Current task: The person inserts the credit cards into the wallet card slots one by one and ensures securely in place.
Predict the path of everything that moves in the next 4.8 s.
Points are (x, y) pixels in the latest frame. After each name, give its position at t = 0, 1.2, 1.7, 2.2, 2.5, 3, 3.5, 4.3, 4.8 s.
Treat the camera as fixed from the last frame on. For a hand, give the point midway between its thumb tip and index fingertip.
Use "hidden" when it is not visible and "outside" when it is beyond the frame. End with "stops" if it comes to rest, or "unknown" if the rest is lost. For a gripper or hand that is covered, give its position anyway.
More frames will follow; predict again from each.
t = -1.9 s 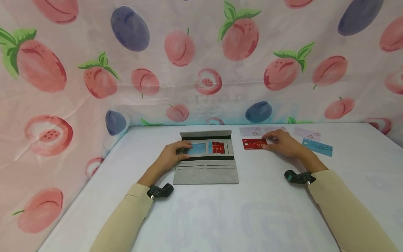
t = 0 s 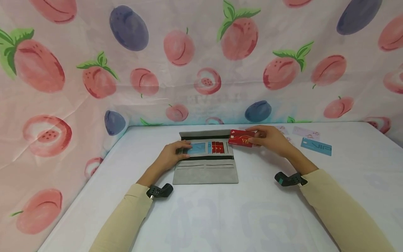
red VIP card: (242, 138) (234, 146) (234, 147) (234, 148) (232, 147) (230, 147) (230, 146) stops
right hand: (248, 135) (241, 145) (241, 145) (239, 144) (236, 143) (236, 144) (237, 145) (233, 146) (230, 146)

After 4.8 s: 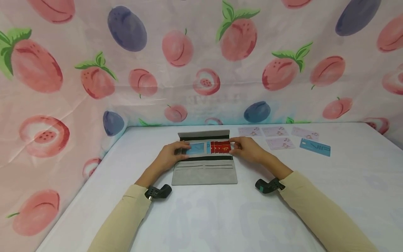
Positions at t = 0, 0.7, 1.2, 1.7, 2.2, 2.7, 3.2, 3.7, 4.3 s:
right hand: (229, 147) (226, 147) (225, 148) (224, 147) (225, 148) (235, 143) (260, 138) (278, 138) (282, 142)

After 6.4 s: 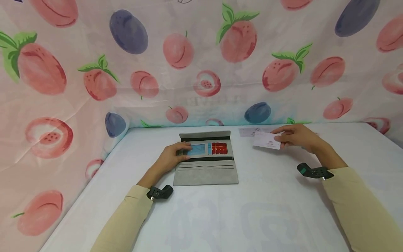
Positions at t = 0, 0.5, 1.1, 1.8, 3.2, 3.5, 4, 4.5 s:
pale pink floral card: (267, 141) (253, 138) (241, 144) (237, 147) stops
right hand: (275, 136) (260, 134) (249, 139) (245, 143) (243, 145) (243, 146) (239, 145) (245, 151)

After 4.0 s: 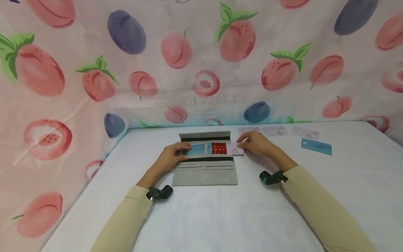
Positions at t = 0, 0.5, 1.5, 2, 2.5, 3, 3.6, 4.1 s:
right hand: (238, 145) (244, 150) (240, 149) (234, 149) (233, 149) (231, 149) stops

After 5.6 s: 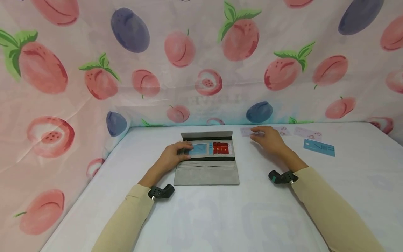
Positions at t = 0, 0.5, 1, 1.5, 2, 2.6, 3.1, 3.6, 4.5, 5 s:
pale pink floral card: (251, 132) (251, 132) (252, 137) (254, 138) (254, 137) (244, 128) (221, 138) (200, 145) (195, 158) (194, 161)
right hand: (252, 134) (255, 135) (256, 136) (258, 136) (260, 135) (250, 126) (228, 135) (208, 142) (203, 154) (202, 157)

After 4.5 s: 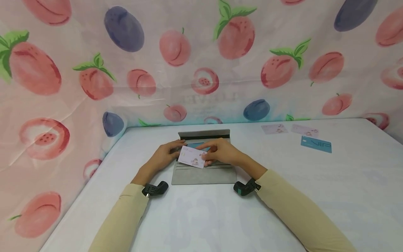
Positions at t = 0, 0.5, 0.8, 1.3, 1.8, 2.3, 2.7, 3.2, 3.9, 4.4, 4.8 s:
pale pink floral card: (192, 157) (192, 160) (190, 163) (190, 165) stops
right hand: (200, 153) (200, 156) (198, 159) (197, 162) (197, 165) (197, 166) (199, 166) (199, 166) (217, 149) (253, 140) (279, 136)

